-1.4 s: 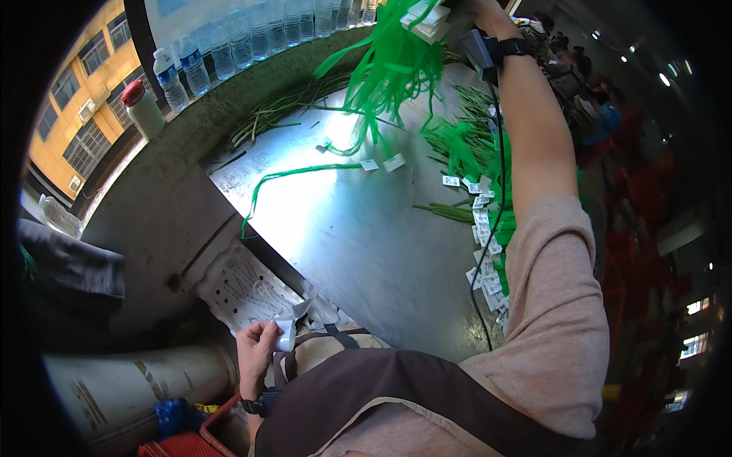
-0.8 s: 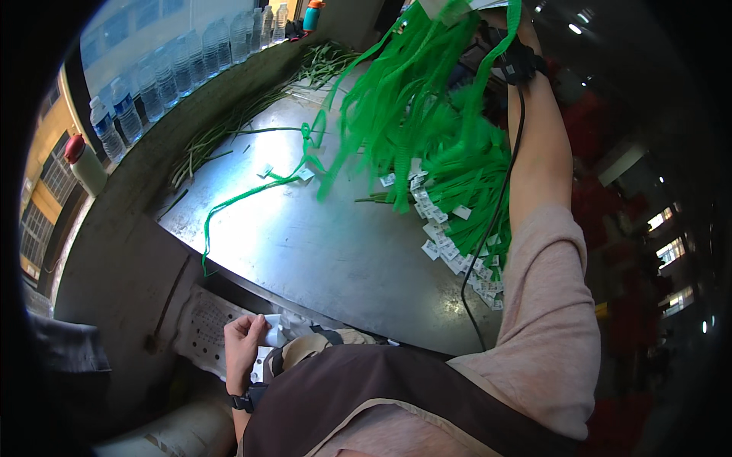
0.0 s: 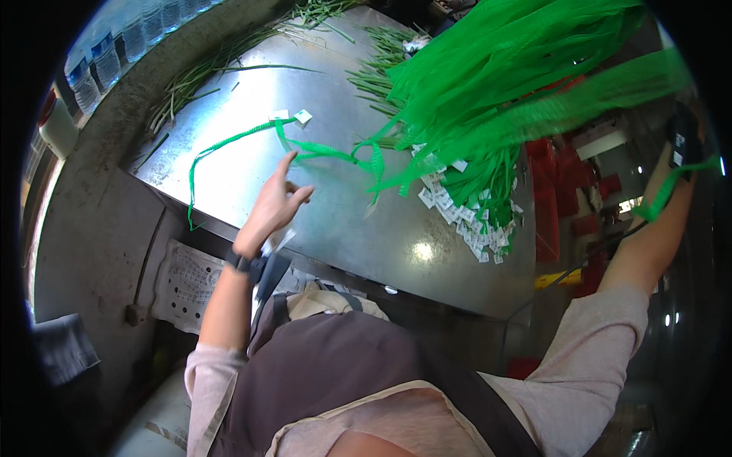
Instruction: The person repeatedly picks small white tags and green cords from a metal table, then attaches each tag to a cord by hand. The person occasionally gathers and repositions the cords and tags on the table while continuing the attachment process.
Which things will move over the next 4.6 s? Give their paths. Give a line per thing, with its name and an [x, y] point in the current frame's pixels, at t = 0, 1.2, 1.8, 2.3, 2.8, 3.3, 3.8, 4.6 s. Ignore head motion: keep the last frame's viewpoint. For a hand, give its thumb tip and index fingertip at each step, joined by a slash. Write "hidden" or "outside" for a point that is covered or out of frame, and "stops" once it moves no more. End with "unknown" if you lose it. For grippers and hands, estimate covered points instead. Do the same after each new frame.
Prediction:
large banded bundle of green mesh cords: [515, 57] [584, 188] [604, 258] [402, 225] [282, 227] [305, 265] [294, 252] [194, 281]
small knotted bunch of labelled green mesh cords: hidden hidden hidden hidden [458, 215] [452, 196] [452, 196] [449, 208]
long white strip of sticker labels: [278, 240] [299, 221] [320, 237] [422, 236] [349, 251] hidden hidden hidden
left hand: [310, 193]/[293, 156] [326, 170]/[323, 181] [358, 198]/[353, 208] [489, 211]/[479, 158] [395, 226]/[388, 211] [376, 282]/[381, 250] [368, 257]/[368, 208] [173, 246]/[183, 196]
right hand: [651, 91]/[647, 88] [668, 173]/[669, 162] [711, 236]/[714, 227] [508, 161]/[506, 152] [504, 133]/[501, 139] [426, 109]/[423, 104] [376, 202]/[372, 194] [391, 267]/[375, 250]

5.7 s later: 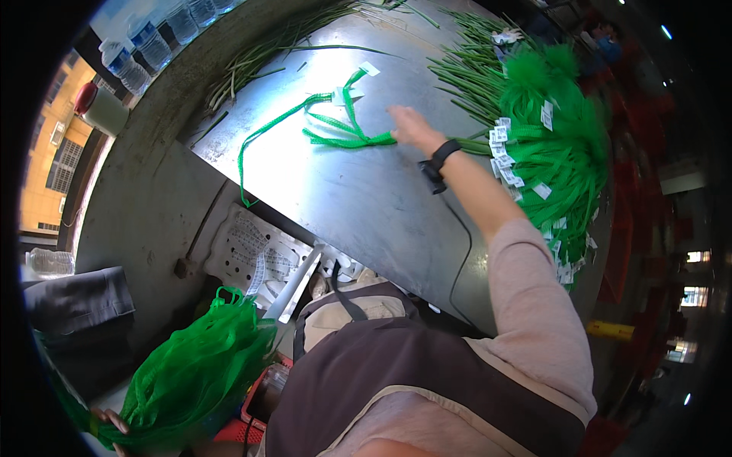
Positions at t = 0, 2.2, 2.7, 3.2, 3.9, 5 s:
large banded bundle of green mesh cords: [189, 377] [351, 164] stops
small bunch of three tagged green mesh cords: [341, 131] [556, 351] [553, 416] [526, 427] [508, 417] [483, 433]
long white strip of sticker labels: hidden [396, 321] [445, 398] [458, 394] [431, 341] [412, 375]
left hand: [115, 438]/[94, 403] [459, 316]/[456, 325] [495, 386]/[496, 394] [505, 378]/[497, 382] [477, 269]/[475, 281] [462, 368]/[473, 363]
right hand: [399, 128]/[394, 115] [562, 375]/[569, 365] [547, 434]/[566, 420] [495, 398]/[501, 384] [461, 388]/[457, 389] [475, 380]/[463, 379]

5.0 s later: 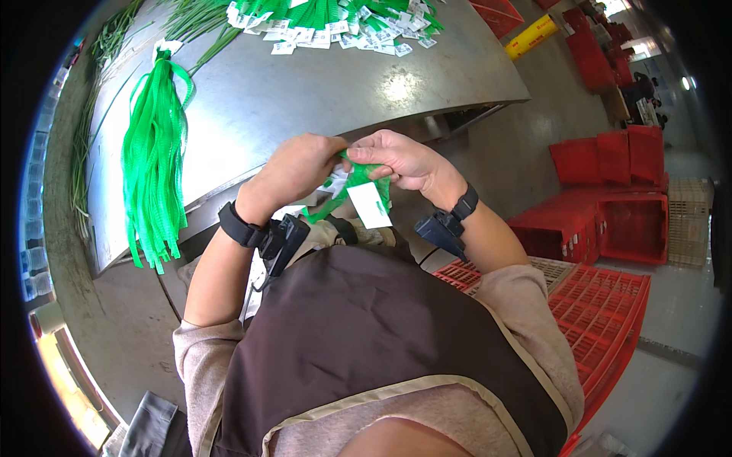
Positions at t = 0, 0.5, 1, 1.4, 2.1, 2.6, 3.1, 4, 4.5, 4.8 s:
small bunch of three tagged green mesh cords: [355, 177] [304, 123] [326, 190] [302, 169] [312, 176] [318, 150] [314, 146] [356, 163] [369, 195] [385, 195]
long white strip of sticker labels: [292, 215] [258, 205] [286, 221] [265, 222] [278, 205] [289, 192] [294, 177] [309, 219] [311, 238] [318, 232]
left hand: [330, 158]/[341, 145] [267, 152]/[260, 165] [279, 182]/[270, 194] [261, 189]/[256, 169] [287, 181]/[289, 146] [314, 135]/[327, 148] [310, 103]/[317, 111] [334, 173]/[330, 175] [348, 188]/[336, 197] [354, 169]/[354, 179]
right hand: [353, 153]/[346, 166] [438, 99]/[435, 113] [329, 183]/[324, 200] [311, 166]/[315, 181] [312, 185]/[309, 191] [324, 195]/[321, 186] [360, 206]/[360, 199] [377, 191]/[381, 140] [374, 185]/[367, 211] [385, 206]/[348, 187]

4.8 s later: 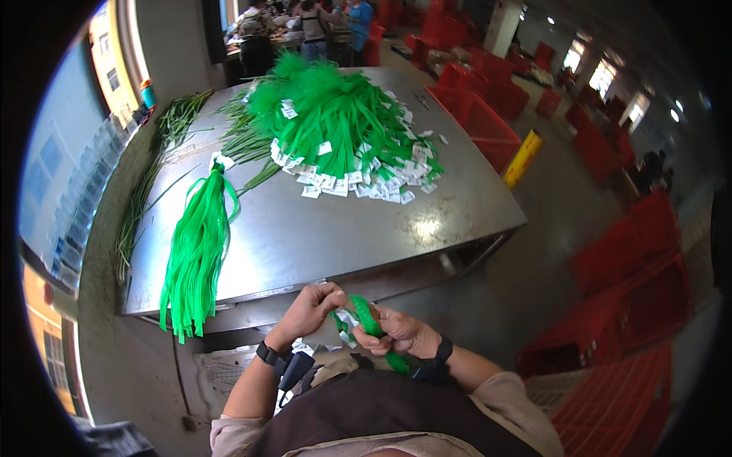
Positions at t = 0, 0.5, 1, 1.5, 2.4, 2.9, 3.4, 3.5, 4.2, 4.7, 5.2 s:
small bunch of three tagged green mesh cords: [366, 318] [349, 293] [345, 293] [327, 278] [335, 279] [320, 283] [289, 296] [278, 290] [252, 268] [287, 229] [282, 222]
long white strip of sticker labels: [314, 341] [325, 339] [333, 337] [343, 323] [346, 323] [336, 332] [293, 327] [282, 322] [227, 312] [220, 316] [207, 369]
left hand: [343, 296]/[345, 305] [354, 303]/[348, 305] [345, 298]/[343, 313] [331, 282]/[337, 285] [341, 291]/[343, 291] [317, 291]/[317, 298] [278, 287]/[290, 294] [268, 284]/[278, 291] [219, 275]/[228, 276] [198, 306]/[199, 311] [174, 371]/[162, 372]
right hand: [363, 325]/[339, 309] [347, 321]/[343, 282] [354, 301]/[337, 278] [341, 290]/[334, 270] [345, 287]/[344, 292] [329, 292]/[331, 290] [284, 302]/[287, 300] [273, 296]/[278, 295] [250, 238]/[256, 241] [274, 158]/[279, 159] [267, 172]/[267, 160]

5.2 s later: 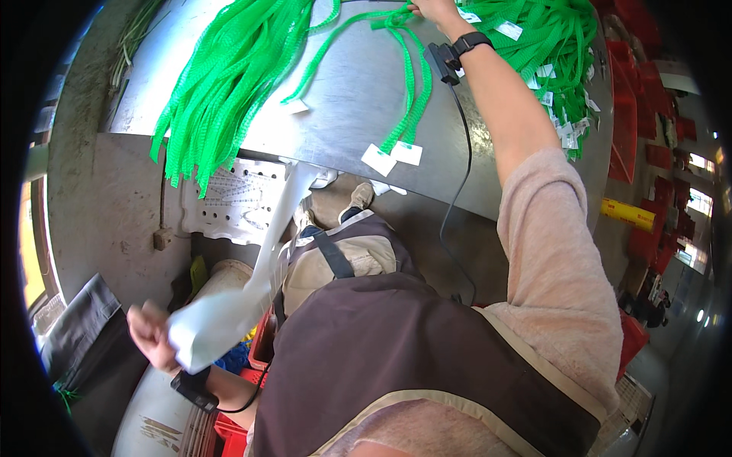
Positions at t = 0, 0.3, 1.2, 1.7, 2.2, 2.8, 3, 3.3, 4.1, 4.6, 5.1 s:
small bunch of three tagged green mesh cords: [387, 63] [376, 79] [376, 79] [376, 79] [376, 79] [376, 79] [376, 79] [376, 79] [376, 79] [376, 79] [381, 68]
long white strip of sticker labels: [217, 320] [249, 214] [292, 207] [316, 199] [323, 195] [321, 196] [328, 192] [324, 196] [284, 193] [288, 154] [302, 144]
small white printed sticker: hidden hidden [288, 208] [379, 176] [387, 163] [360, 160] stops
small white printed sticker: hidden hidden hidden hidden hidden [325, 203] [332, 206] [408, 166] [432, 169] stops
small white printed sticker: hidden hidden hidden hidden hidden hidden hidden hidden [290, 206] [295, 156] [344, 128]
left hand: [171, 333]/[154, 332] [237, 219]/[233, 209] [292, 217]/[295, 194] [307, 177]/[322, 187] [323, 192]/[327, 187] [312, 177]/[326, 177] [313, 175]/[326, 177] [316, 181]/[324, 180] [270, 180]/[283, 173] [265, 125]/[279, 130] [295, 118]/[299, 118]
right hand: outside [329, 124]/[328, 122] [307, 212]/[307, 201] [390, 176]/[393, 170] [394, 155]/[397, 148] [342, 203]/[339, 186] [359, 203]/[359, 196] [421, 170]/[424, 169] [302, 200]/[299, 187] [315, 152]/[312, 149] [352, 125]/[349, 127]

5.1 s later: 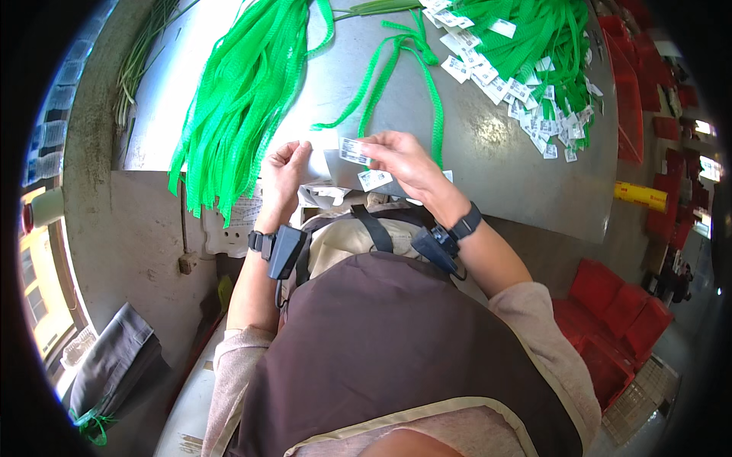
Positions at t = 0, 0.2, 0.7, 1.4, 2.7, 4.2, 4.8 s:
large banded bundle of green mesh cords: [248, 91] [248, 91] [248, 91] [248, 91] [262, 80] [394, 271] [431, 283]
small bunch of three tagged green mesh cords: [383, 86] [387, 80] [394, 80] [448, 82] hidden hidden hidden
long white strip of sticker labels: [317, 169] [325, 192] [342, 181] [333, 193] [280, 288] [470, 324] [523, 314]
left hand: [307, 144]/[310, 144] [321, 152]/[327, 150] [337, 152]/[340, 168] [315, 201]/[313, 226] [278, 282]/[288, 282] [449, 349]/[478, 290] [500, 337]/[507, 300]
right hand: [362, 147]/[360, 149] [347, 147]/[347, 148] [353, 158]/[353, 149] [574, 37]/[561, 31] outside [433, 341]/[427, 345] [475, 363]/[459, 339]

